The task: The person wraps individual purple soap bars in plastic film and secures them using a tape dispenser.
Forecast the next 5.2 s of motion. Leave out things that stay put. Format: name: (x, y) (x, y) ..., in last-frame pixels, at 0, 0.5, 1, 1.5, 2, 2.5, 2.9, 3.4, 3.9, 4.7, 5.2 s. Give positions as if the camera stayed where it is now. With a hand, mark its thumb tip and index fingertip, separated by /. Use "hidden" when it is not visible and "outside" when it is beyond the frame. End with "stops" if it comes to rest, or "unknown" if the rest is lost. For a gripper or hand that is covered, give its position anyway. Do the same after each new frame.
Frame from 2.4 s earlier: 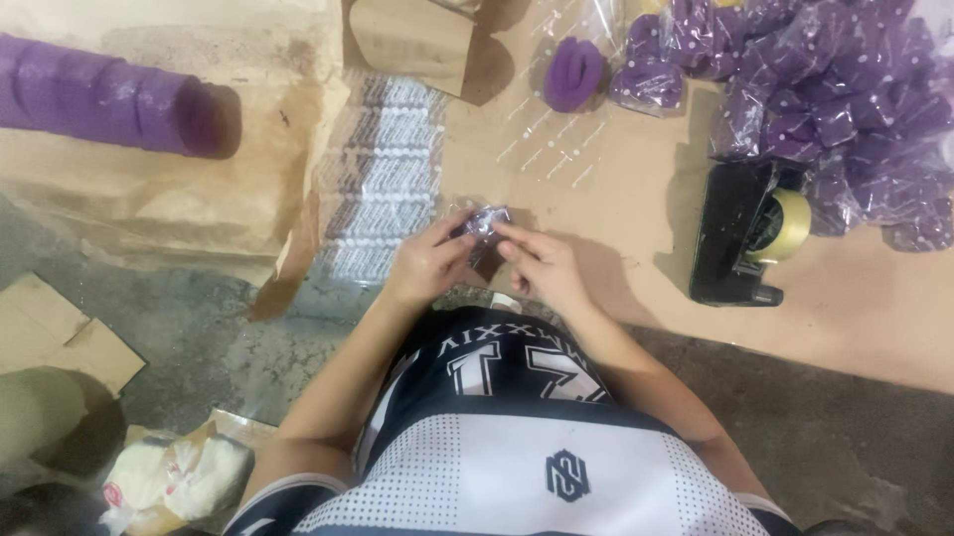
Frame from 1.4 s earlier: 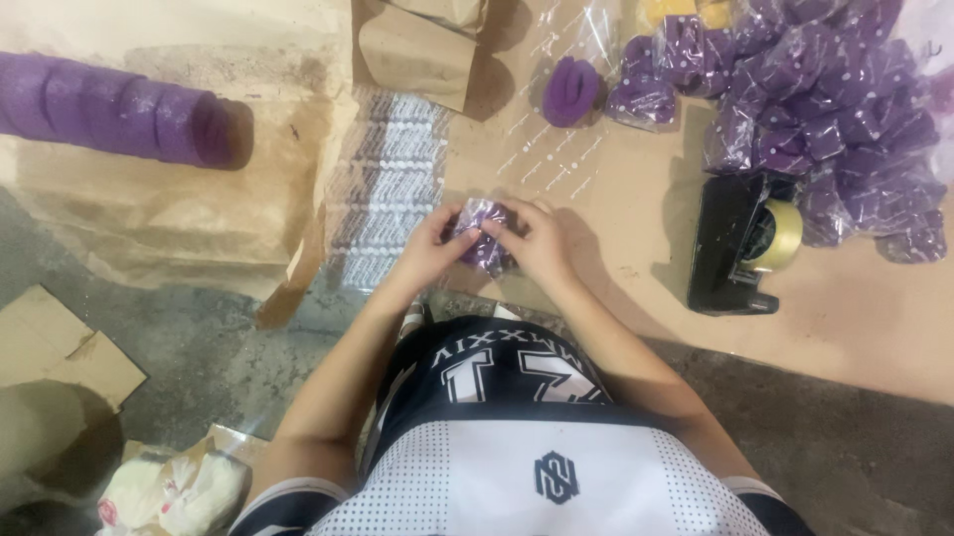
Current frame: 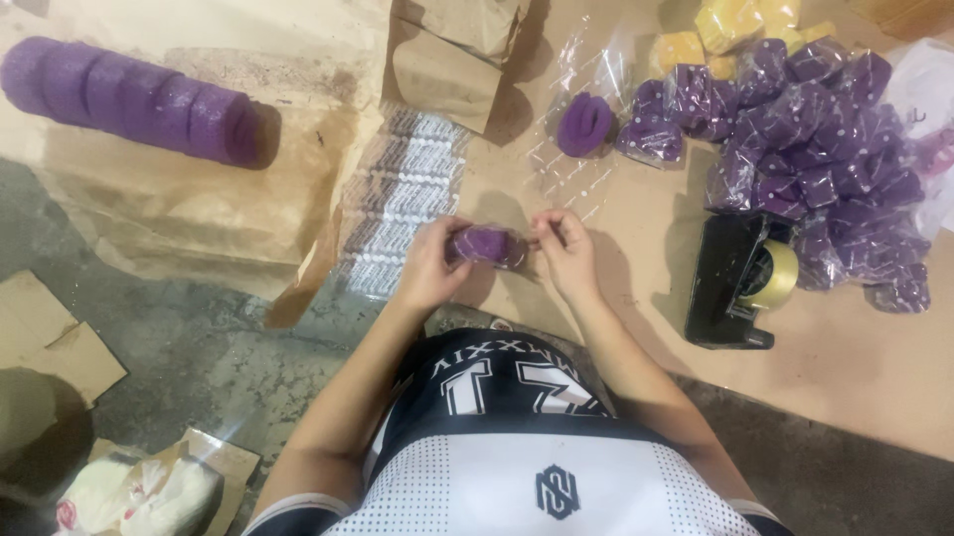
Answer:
purple soap in plastic film: (486, 246) (474, 241) (476, 248) (479, 256) (485, 256) (476, 260) (509, 290) (525, 289) (553, 282) (586, 298) (817, 293)
left hand: (468, 263)/(462, 230) (474, 262)/(479, 231) (476, 267)/(482, 245) (481, 275)/(490, 254) (473, 265)/(487, 245) (463, 251)/(469, 245) (500, 281)/(509, 267) (515, 283)/(522, 268) (542, 294)/(550, 269) (564, 314)/(595, 286) (544, 265)/(568, 218)
right hand: (539, 226)/(538, 221) (496, 259)/(491, 238) (496, 262)/(493, 253) (497, 269)/(496, 266) (488, 258)/(487, 248) (491, 265)/(484, 247) (522, 279)/(516, 265) (750, 345)/(741, 345) (696, 369)/(678, 375) (578, 321)/(608, 263) (796, 303)/(845, 289)

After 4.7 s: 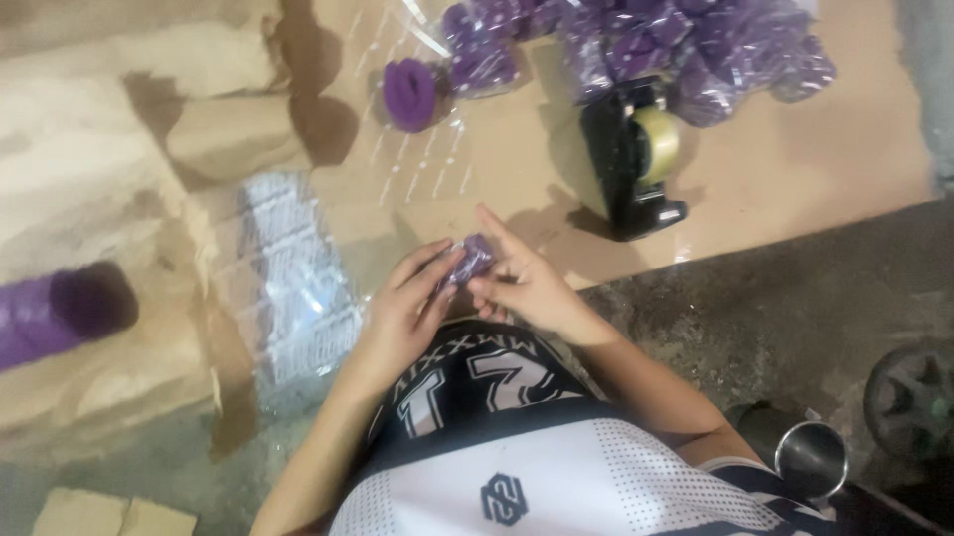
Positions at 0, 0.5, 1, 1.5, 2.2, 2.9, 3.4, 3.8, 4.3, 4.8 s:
purple soap in plastic film: (467, 262) (694, 123) hidden hidden hidden hidden hidden hidden hidden hidden
purple soap bar: (408, 94) (408, 94) (408, 94) (428, 213) (440, 208) (451, 227) (440, 232) (458, 233) (464, 234) (451, 220)
clear printed plastic film sheet: (414, 119) (414, 119) (393, 152) (420, 193) (429, 177) (435, 197) (446, 222) (465, 227) (473, 232) (459, 218)
left hand: (450, 291)/(458, 252) (431, 244)/(424, 190) (411, 245)/(407, 225) (412, 277)/(404, 270) (427, 251)/(422, 216) (446, 277)/(454, 235) (451, 273)/(449, 229) (443, 270)/(451, 227) (458, 269)/(449, 239) (448, 256)/(438, 222)
right hand: (475, 286)/(480, 213) (683, 143)/(715, 105) (470, 245)/(446, 205) (482, 238)/(478, 236) (471, 202)/(475, 196) (454, 179)/(444, 150) (466, 237)/(448, 224) (478, 260)/(464, 244) (695, 213)/(677, 216) (664, 235)/(656, 247)

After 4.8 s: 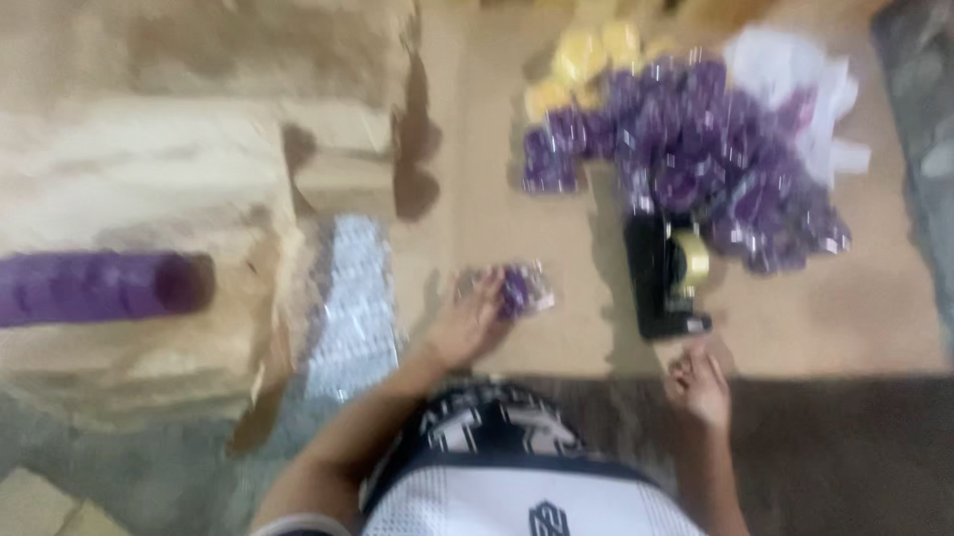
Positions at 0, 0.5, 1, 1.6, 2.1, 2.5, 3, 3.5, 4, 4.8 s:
purple soap bar: (511, 290) (508, 307) (504, 312) (500, 306) (458, 292) (467, 300) (458, 310) (473, 319) (473, 312) (485, 313)
clear printed plastic film sheet: (517, 290) (513, 301) (504, 308) (493, 296) (457, 295) (466, 300) (458, 312) (475, 323) (476, 316) (484, 313)
left hand: (500, 322)/(499, 290) (491, 335)/(493, 321) (499, 344)/(505, 319) (483, 314)/(463, 294) (442, 313)/(420, 288) (462, 321)/(461, 303) (447, 305)/(452, 296) (468, 335)/(475, 316) (465, 327)/(478, 312) (466, 334)/(479, 305)
right hand: (695, 348)/(687, 358) (515, 320)/(510, 310) (515, 343)/(535, 296) (503, 320)/(528, 263) (478, 317)/(502, 277) (483, 320)/(482, 310) (467, 305)/(462, 295) (691, 309)/(704, 304) (686, 354)/(669, 363) (488, 325)/(507, 277)

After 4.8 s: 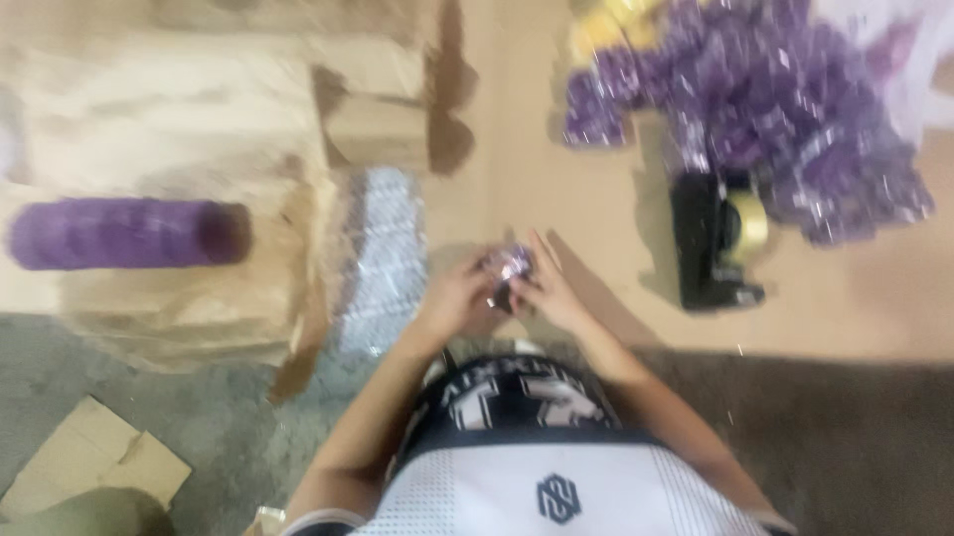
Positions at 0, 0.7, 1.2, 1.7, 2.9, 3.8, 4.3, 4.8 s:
purple soap bar: (510, 268) (488, 276) (486, 276) (487, 266) (481, 284) (497, 277) stops
clear printed plastic film sheet: (510, 268) (488, 276) (486, 276) (490, 263) (481, 284) (497, 277) stops
left hand: (490, 290)/(506, 261) (484, 302)/(462, 235) (474, 292)/(473, 258) (475, 285)/(453, 250) (471, 278)/(476, 272) (484, 300)/(501, 288) stops
right hand: (513, 281)/(535, 231) (493, 289)/(487, 243) (493, 262)/(487, 251) (536, 272)/(536, 257) (494, 291)/(485, 277) (738, 273)/(726, 276) (720, 320)/(706, 327) (519, 287)/(512, 271)

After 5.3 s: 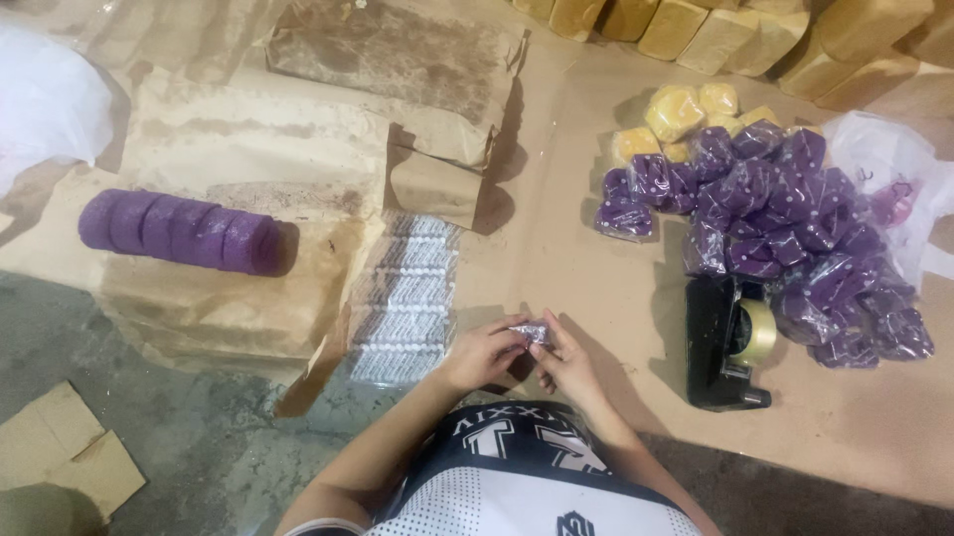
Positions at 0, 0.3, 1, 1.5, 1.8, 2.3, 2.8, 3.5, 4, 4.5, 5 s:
purple soap bar: (529, 333) (533, 336) (525, 339) (818, 258) (864, 183) hidden hidden hidden hidden hidden hidden
clear printed plastic film sheet: (529, 333) (533, 336) (525, 339) (818, 258) (864, 183) hidden hidden hidden hidden hidden hidden
left hand: (518, 353)/(525, 340) (518, 352)/(538, 329) (509, 334)/(518, 316) (507, 368)/(509, 340) (479, 398)/(473, 365) (357, 412)/(355, 386) (256, 399)/(299, 368) (303, 411)/(375, 431) (363, 417)/(377, 390) (395, 386)/(410, 352) (410, 386)/(417, 337)
right hand: (535, 349)/(547, 313) (534, 346)/(551, 315) (522, 330)/(520, 312) (797, 270)/(834, 245) (827, 210)/(865, 159) (446, 302)/(444, 290) (409, 315)/(393, 307) (461, 389)/(424, 400) (420, 364)/(434, 356) (443, 376)/(442, 348) (434, 343)/(438, 336)

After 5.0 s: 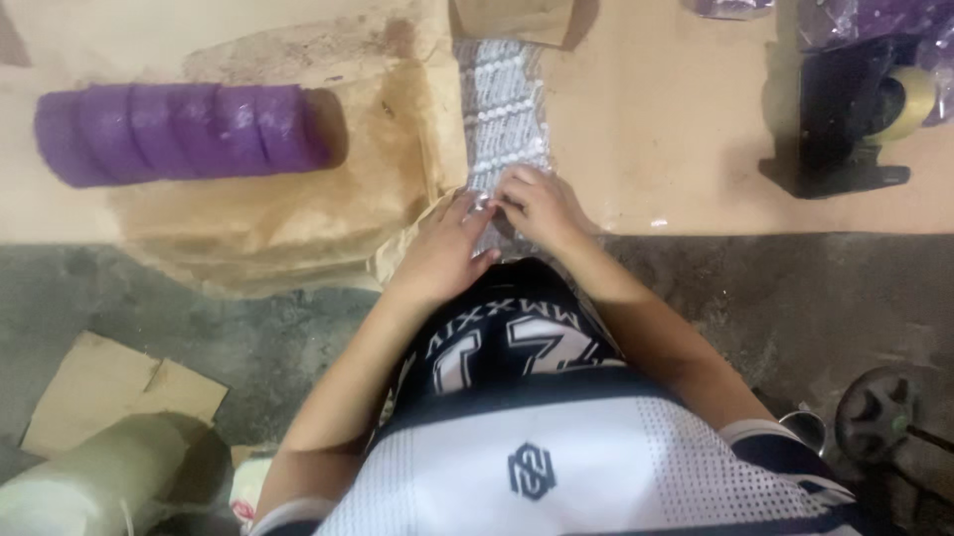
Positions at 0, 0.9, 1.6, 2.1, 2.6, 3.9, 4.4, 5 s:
clear printed plastic film sheet: hidden hidden hidden hidden (513, 181) (603, 194) (628, 172) (628, 172)
purple soap bar: (289, 130) (289, 130) (289, 130) (289, 130) (289, 130) (289, 130) (323, 179) (426, 130)
left hand: (498, 258)/(496, 204) (488, 243)/(489, 193) (488, 247)/(471, 184) (485, 241)/(468, 187) (492, 235)/(475, 183) (573, 264)/(583, 244) (365, 315)/(366, 290) (374, 302)/(380, 279)
right hand: (499, 209)/(503, 200) (492, 184)/(500, 138) (500, 188)/(492, 153) (496, 178)/(493, 142) (538, 157)/(527, 141) (607, 133)/(599, 117) (339, 233)/(290, 146) (425, 186)/(443, 85)

